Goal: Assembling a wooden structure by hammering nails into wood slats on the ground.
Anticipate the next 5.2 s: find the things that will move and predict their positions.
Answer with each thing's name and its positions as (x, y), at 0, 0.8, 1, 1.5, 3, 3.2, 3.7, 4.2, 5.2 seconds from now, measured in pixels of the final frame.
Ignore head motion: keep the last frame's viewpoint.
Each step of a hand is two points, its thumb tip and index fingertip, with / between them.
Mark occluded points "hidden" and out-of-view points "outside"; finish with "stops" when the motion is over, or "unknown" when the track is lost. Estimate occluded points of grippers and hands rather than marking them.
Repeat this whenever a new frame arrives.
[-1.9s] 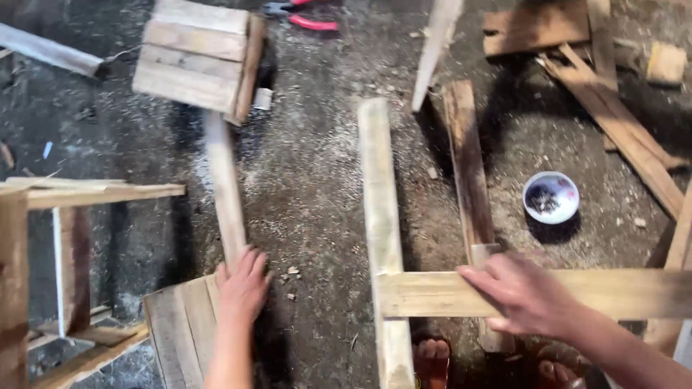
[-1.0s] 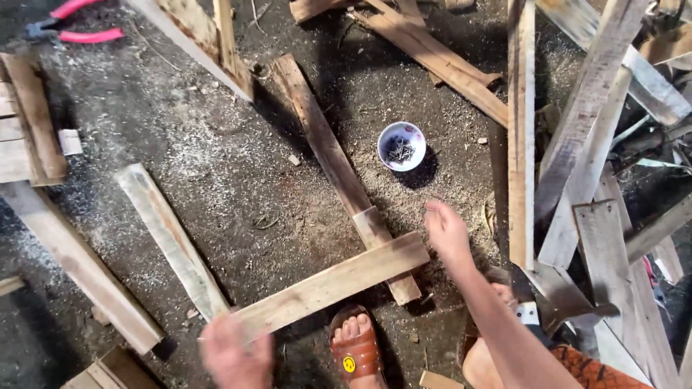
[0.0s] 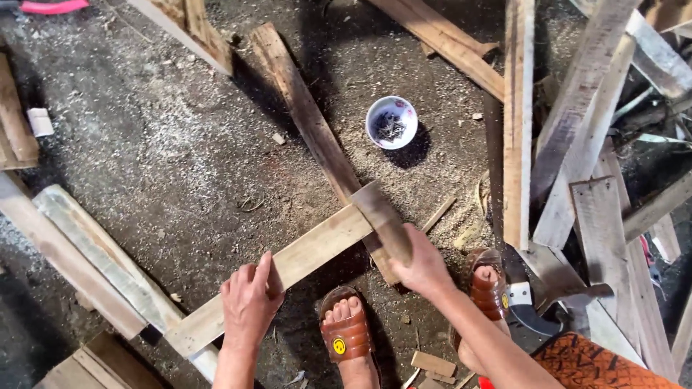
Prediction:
long whitish wooden slat: (132, 286) (147, 274) stops
left hand: (276, 291)/(265, 254) (314, 289)/(298, 238) (358, 260)/(353, 217) (354, 259)/(356, 223) (366, 258)/(358, 213) (366, 258)/(358, 213) (366, 258)/(358, 214) (365, 257)/(358, 213) (408, 272)/(405, 246)
right hand: (393, 260)/(390, 254) (405, 263)/(408, 230) (409, 249)/(409, 224) (403, 247)/(405, 224) (409, 243)/(411, 219) (407, 246)/(409, 220) (410, 249)/(408, 223) (411, 243)/(409, 220) (407, 239)/(406, 219)

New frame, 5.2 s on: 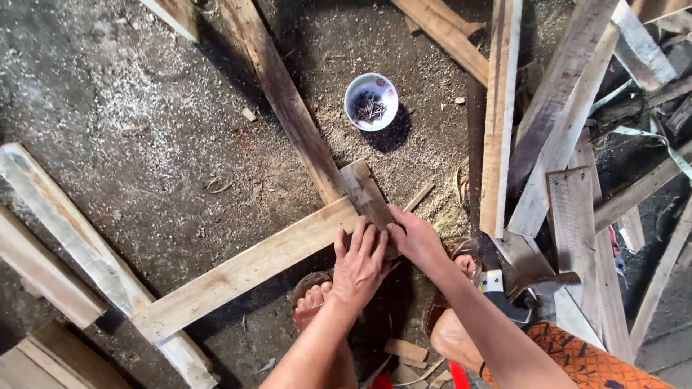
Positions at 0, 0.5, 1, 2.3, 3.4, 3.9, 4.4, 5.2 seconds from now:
wide light wooden cross slat: (251, 268) (250, 269) (265, 264) (245, 251) (238, 249) stops
short wooden block: (371, 205) (373, 208) (384, 210) (378, 212) stops
long whitish wooden slat: (105, 265) (105, 265) (105, 265) (90, 254) (85, 248) (88, 246) (92, 241) (95, 242)
left hand: (386, 261)/(384, 235) (388, 261)/(385, 235) (239, 286)/(230, 279) (331, 233)/(322, 190) (316, 231)/(312, 184) (315, 232)/(312, 184) (338, 228)/(328, 173) (357, 231)/(335, 172)
right hand: (386, 227)/(386, 207) (390, 231)/(384, 210) (405, 223)/(400, 205) (394, 229)/(389, 209) (397, 228)/(392, 208) (393, 229)/(388, 209) (391, 228)/(387, 208) (390, 226)/(383, 206)

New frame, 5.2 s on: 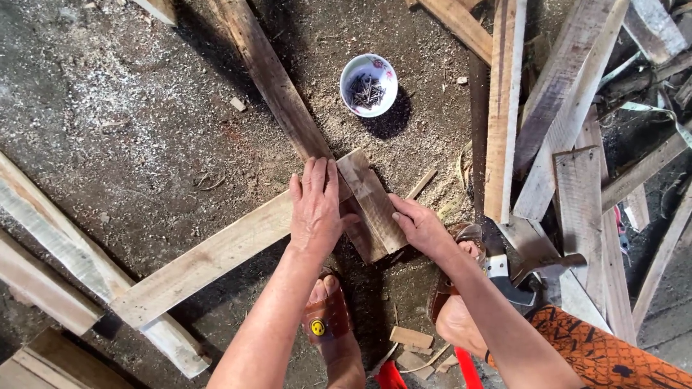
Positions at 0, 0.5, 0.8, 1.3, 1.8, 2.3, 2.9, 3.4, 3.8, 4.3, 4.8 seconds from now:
short wooden block: (373, 202) (373, 201) (374, 201) (374, 201) (372, 201) (382, 192) (412, 178) stops
left hand: (358, 224)/(332, 164) (356, 224)/(335, 163) (360, 225)/(333, 163) (360, 210)/(335, 163) (354, 206)/(334, 162) (341, 208)/(334, 165) (344, 207)/(332, 160) (121, 316)/(97, 329) (152, 316)/(147, 332) (156, 313)/(133, 330) (155, 316)/(113, 324)
right hand: (392, 217)/(384, 196) (392, 220)/(384, 197) (393, 219)/(385, 197) (394, 218)/(386, 197) (391, 218)/(384, 196) (408, 209)/(398, 186) (351, 196)/(345, 166) (343, 184)/(348, 185) (347, 200)/(338, 166) (352, 201)/(342, 168) (407, 182)/(414, 157)

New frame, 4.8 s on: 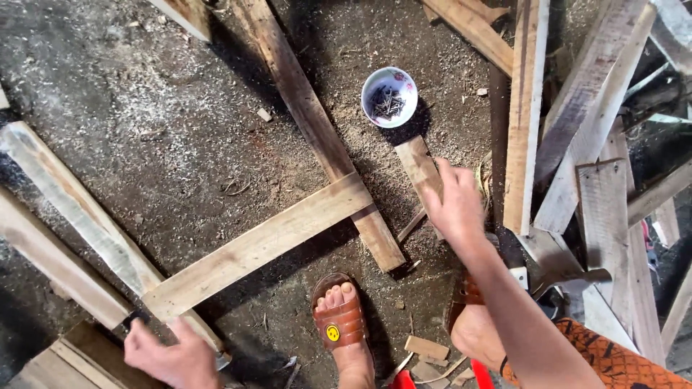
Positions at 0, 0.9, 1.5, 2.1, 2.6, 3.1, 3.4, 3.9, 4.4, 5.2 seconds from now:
wide light wooden cross slat: (257, 246) (257, 246) (248, 251) (251, 249) (265, 241) (276, 238) (278, 237) stops
short wooden block: (426, 186) (371, 214) (365, 211) (370, 236) (165, 349) (186, 334) (186, 334) (186, 331) (189, 332) (182, 336)
long whitish wooden slat: (112, 244) (112, 244) (112, 248) (101, 253) stops
left hand: (178, 313)/(140, 319) (360, 253)/(357, 232) (347, 193)/(341, 185) (344, 215)/(312, 190) (184, 338)/(131, 337) (204, 325)/(150, 321) (208, 324)/(156, 318) (209, 321)/(157, 318) (180, 306)/(157, 281) (167, 299)/(154, 287)
right hand: (422, 189)/(429, 164) (376, 242)/(381, 202) (373, 242)/(373, 198) (386, 244)/(379, 232) (293, 251)/(299, 259) (328, 254)/(309, 237) (325, 254)/(314, 239) (328, 255)/(315, 241) (320, 289)/(302, 282) (319, 295)/(306, 286)

